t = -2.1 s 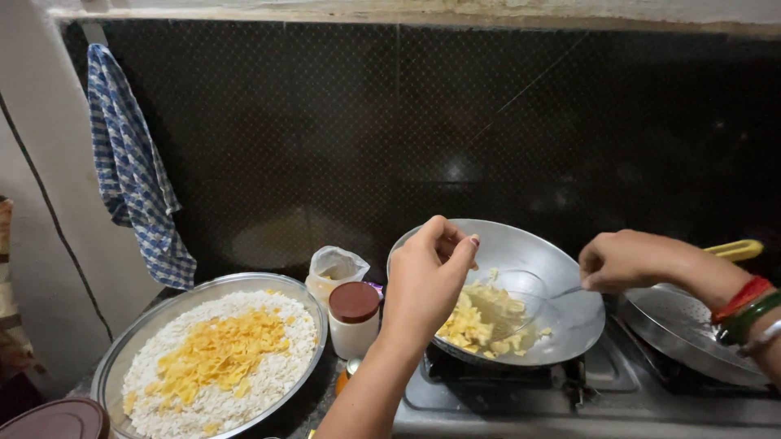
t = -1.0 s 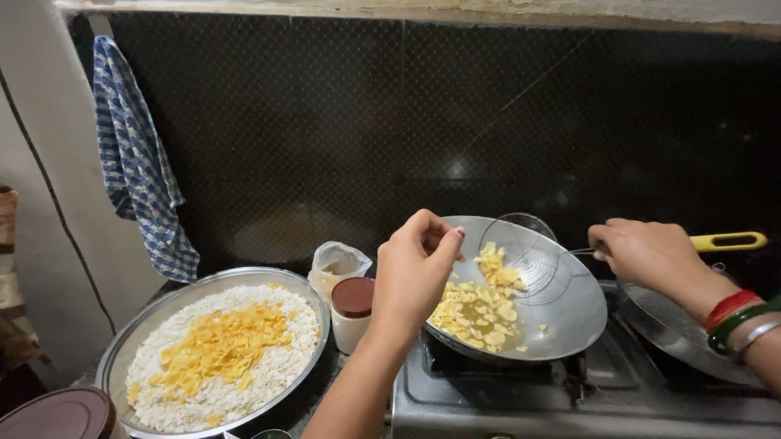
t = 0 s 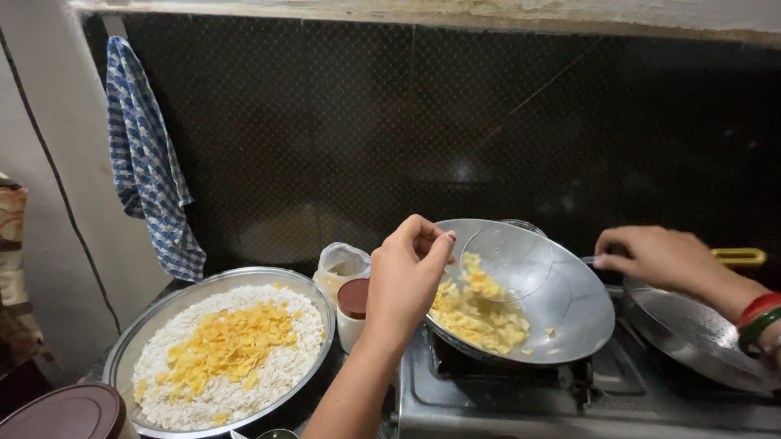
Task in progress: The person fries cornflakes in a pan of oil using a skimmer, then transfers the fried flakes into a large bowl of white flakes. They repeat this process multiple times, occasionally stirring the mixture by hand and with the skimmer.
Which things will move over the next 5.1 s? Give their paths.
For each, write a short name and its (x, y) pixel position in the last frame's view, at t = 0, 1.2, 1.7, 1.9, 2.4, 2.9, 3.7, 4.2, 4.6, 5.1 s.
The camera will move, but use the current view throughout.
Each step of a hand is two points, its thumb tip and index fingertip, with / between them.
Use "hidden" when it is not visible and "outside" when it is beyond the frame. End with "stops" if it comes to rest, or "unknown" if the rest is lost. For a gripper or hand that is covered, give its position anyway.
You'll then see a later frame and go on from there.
wire skimmer with yellow handle: (522, 261) (484, 304) (522, 276) (535, 264) (495, 266) (509, 303) (550, 252) (514, 309) (492, 295) (502, 262)
batch of yellow fried cornflakes: (478, 311) (478, 308) (472, 308) (483, 308) (481, 315) (490, 319) (498, 318) (478, 326) (462, 307) (483, 319)
left hand: (450, 233)/(444, 245) (443, 231)/(438, 244) (446, 228)/(440, 238) (452, 230)/(446, 240) (441, 239)/(437, 248) (450, 241)/(441, 247) (451, 247)/(442, 253) (448, 258)/(438, 256) (435, 264)/(428, 259) (434, 260)/(424, 258)
right hand: (593, 267)/(601, 262) (557, 297)/(567, 309) (595, 280)/(604, 290) (609, 279)/(615, 284) (562, 277)/(561, 266) (589, 300)/(590, 294) (618, 258)/(618, 254) (591, 307)/(591, 303) (565, 299)/(568, 298) (574, 276)/(573, 279)

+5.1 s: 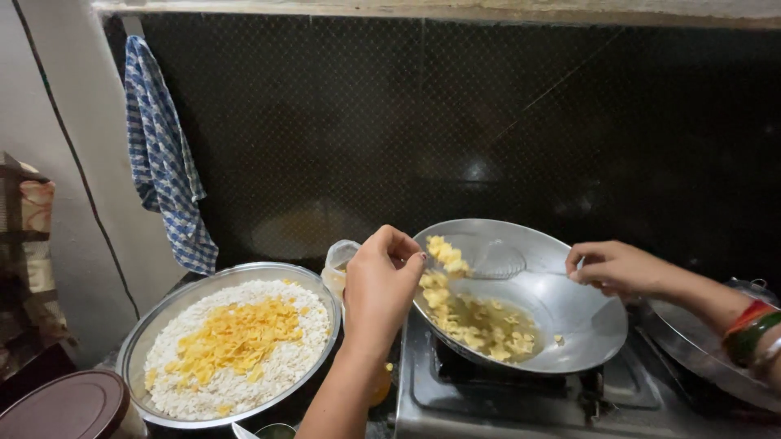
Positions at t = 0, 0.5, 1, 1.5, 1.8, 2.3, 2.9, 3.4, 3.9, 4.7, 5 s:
wire skimmer with yellow handle: (500, 261) (515, 239) (522, 264) (530, 265) (538, 264) (540, 258) (530, 220) (288, 245) (253, 252) (529, 232) (526, 270)
left hand: (420, 256)/(411, 254) (428, 249)/(419, 246) (428, 249)/(419, 246) (427, 248)/(420, 247) (427, 247)/(420, 247) (430, 247)/(421, 246) (385, 241)/(379, 241) (215, 247)/(211, 250) (182, 257)/(174, 261) (353, 226)/(348, 230) (368, 234)/(363, 236)
right hand: (574, 278)/(573, 280) (594, 262)/(598, 265) (600, 277)/(602, 276) (609, 276)/(616, 277) (618, 277)/(625, 277) (625, 278)/(632, 280) (617, 232)/(620, 230) (353, 230)/(346, 228) (308, 233)/(304, 231) (620, 241)/(623, 240) (608, 284)/(603, 272)

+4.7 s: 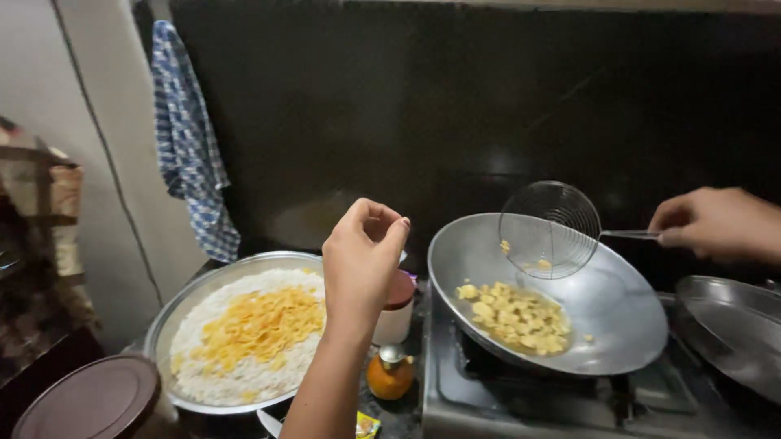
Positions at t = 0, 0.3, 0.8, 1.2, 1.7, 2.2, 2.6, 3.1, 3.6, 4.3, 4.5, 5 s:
wire skimmer with yellow handle: (566, 230) (563, 270) (534, 318) (528, 292) (567, 267) (542, 294) (534, 319) (525, 298) (538, 284) (596, 270) (587, 290) (529, 305)
batch of yellow fried cornflakes: (517, 317) (517, 317) (483, 327) (482, 307) (507, 313) (498, 328) (483, 329) (480, 307) (500, 313) (520, 328) (533, 326) (476, 315)
left hand: (402, 220)/(395, 223) (416, 228)/(408, 230) (420, 226)/(414, 229) (418, 226)/(410, 227) (422, 224)/(414, 227) (419, 227)/(411, 229) (417, 227)/(410, 228) (418, 227)/(410, 229) (418, 227)/(410, 229) (419, 230)/(411, 231) (418, 231)/(412, 234) (412, 233)/(406, 235)
right hand: (667, 242)/(669, 241) (654, 286)/(647, 274) (644, 331)/(624, 325) (635, 315)/(623, 313) (659, 289)/(646, 286) (634, 306)/(620, 293) (647, 329)/(629, 324) (628, 318)/(622, 323) (637, 296)/(645, 314) (681, 283)/(694, 279) (675, 297)/(683, 285) (605, 319)/(615, 326)

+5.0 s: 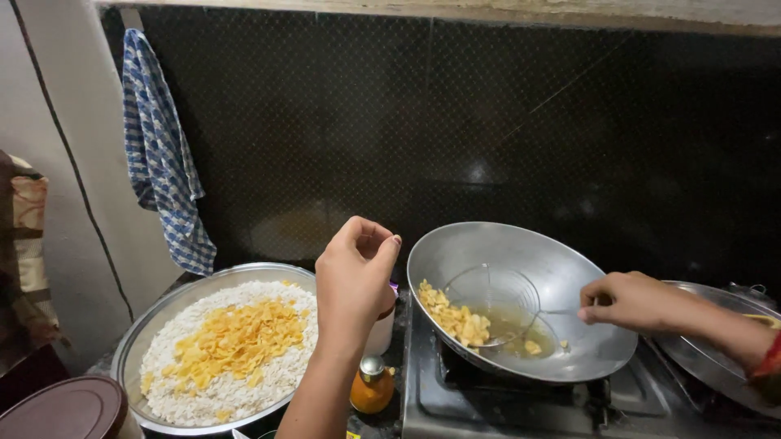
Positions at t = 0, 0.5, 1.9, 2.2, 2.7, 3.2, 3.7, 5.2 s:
wire skimmer with yellow handle: (510, 307) (494, 297) (520, 314) (513, 320) (506, 316) (509, 271) (518, 262) (537, 268)
batch of yellow fried cornflakes: (456, 318) (444, 307) (474, 333) (464, 332) (462, 327) (460, 312) (496, 316) (496, 316)
left hand: (392, 238)/(387, 240) (392, 243)/(387, 248) (396, 249)/(390, 254) (409, 268)/(401, 263) (431, 306)/(423, 283) (421, 276)/(403, 270) (424, 261)/(403, 262) (500, 260)/(494, 244)
right hand: (582, 319)/(592, 325) (565, 313)/(578, 326) (600, 323)/(625, 337) (592, 330)/(614, 346) (584, 331)/(603, 347) (585, 299)/(589, 314) (587, 287)/(599, 307) (614, 336)/(624, 338)

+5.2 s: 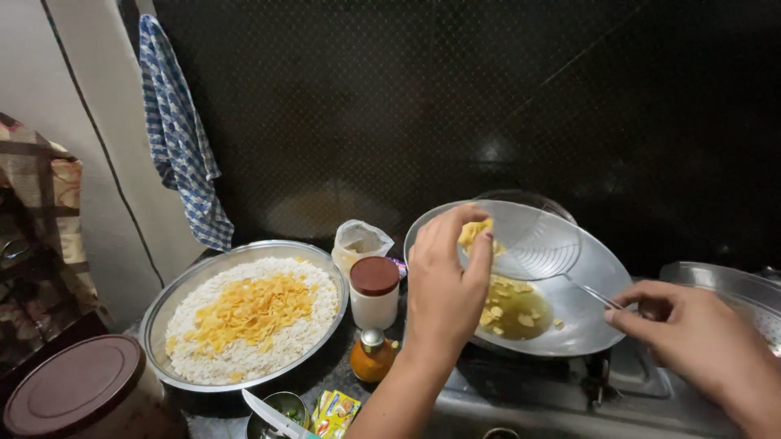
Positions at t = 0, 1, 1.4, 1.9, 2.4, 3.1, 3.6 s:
wire skimmer with yellow handle: (539, 249) (544, 239) (535, 232) (349, 242) (296, 268) (305, 252) (380, 166)
left hand: (486, 235)/(481, 219) (479, 218)/(472, 186) (435, 223)/(432, 194) (249, 224)/(249, 205) (205, 226)/(210, 210) (216, 214)/(223, 198) (278, 179)/(287, 164)
right hand: (614, 317)/(626, 320) (617, 320)/(634, 322) (610, 309)/(621, 302) (401, 297)/(409, 287) (337, 317)/(340, 300) (337, 320)/(345, 300) (443, 252)/(448, 245)

